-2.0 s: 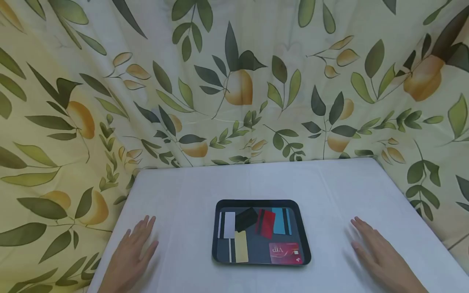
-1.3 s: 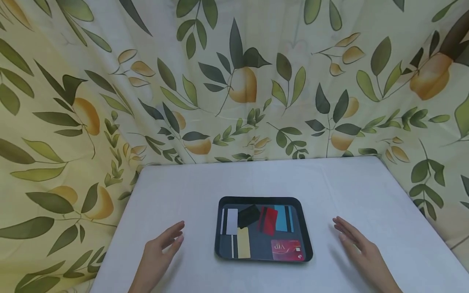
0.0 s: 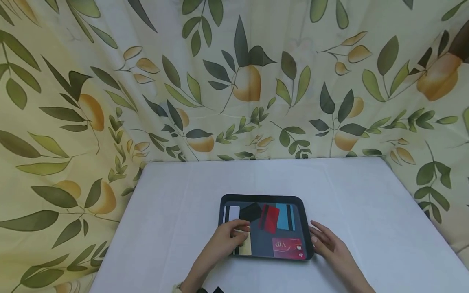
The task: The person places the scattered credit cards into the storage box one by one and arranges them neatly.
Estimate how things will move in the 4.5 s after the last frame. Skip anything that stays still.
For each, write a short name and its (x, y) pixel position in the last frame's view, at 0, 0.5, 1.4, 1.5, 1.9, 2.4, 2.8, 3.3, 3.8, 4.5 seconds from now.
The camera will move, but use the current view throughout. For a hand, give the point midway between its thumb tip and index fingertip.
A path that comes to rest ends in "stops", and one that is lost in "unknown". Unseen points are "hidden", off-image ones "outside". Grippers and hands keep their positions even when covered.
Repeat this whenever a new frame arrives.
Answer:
red VIP card: (270, 218) (270, 218) (272, 219) (272, 219) (274, 223) (274, 224) (279, 230) (280, 230) (279, 229) (274, 218)
left hand: (258, 228) (275, 235) (284, 243) (286, 242) (290, 244) (286, 236) (286, 237) (285, 239) (283, 241) (275, 219)

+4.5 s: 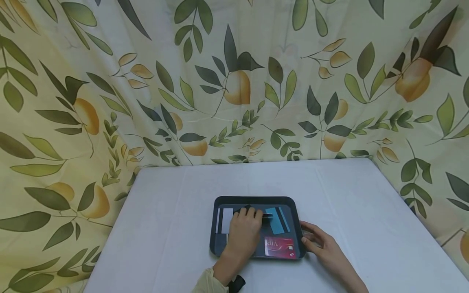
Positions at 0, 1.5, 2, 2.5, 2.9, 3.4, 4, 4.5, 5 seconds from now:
red VIP card: (265, 216) (224, 189) (209, 184) (194, 184) (188, 188) (185, 191) stops
left hand: (267, 218) (220, 188) (205, 186) (192, 186) (186, 189) (182, 192) (181, 195) stops

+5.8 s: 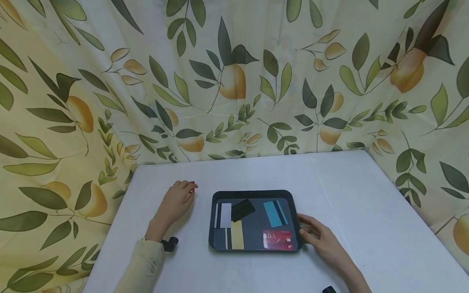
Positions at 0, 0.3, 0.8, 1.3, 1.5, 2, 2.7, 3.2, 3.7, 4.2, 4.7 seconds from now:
left hand: (203, 190) (211, 191) (228, 202) (236, 214) (236, 215) (235, 215) (235, 216) (234, 212) (233, 207) (230, 204) (227, 204)

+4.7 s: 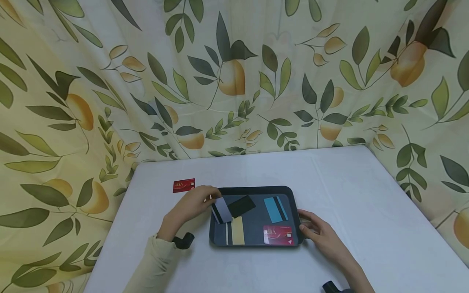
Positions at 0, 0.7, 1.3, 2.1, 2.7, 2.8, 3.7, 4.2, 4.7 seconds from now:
silver card with black stripe: (221, 211) (214, 200) (195, 198) (183, 207) (180, 208) stops
left hand: (227, 201) (212, 195) (193, 195) (180, 203) (175, 206) (174, 207) (177, 206) (196, 197) (235, 203)

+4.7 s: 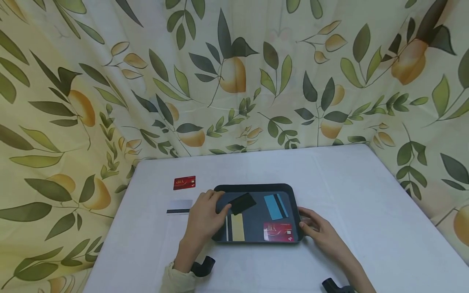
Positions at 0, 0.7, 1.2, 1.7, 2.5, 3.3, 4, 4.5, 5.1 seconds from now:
black card: (243, 203) (243, 203) (242, 203) (242, 202) (242, 199) (237, 198) (228, 198) (213, 199) (188, 217)
left hand: (235, 200) (244, 203) (242, 207) (241, 206) (242, 199) (237, 193) (225, 190) (211, 194) (190, 208)

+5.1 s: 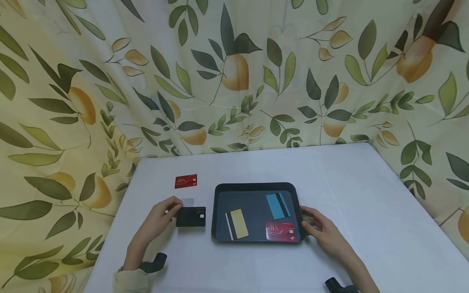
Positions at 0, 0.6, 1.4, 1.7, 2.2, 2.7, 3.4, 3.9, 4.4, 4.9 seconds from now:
black card: (191, 216) (178, 228) stops
left hand: (191, 207) (181, 217) (178, 220) (178, 220) (199, 211) (237, 213) (244, 221) (242, 219) (243, 215) (242, 209)

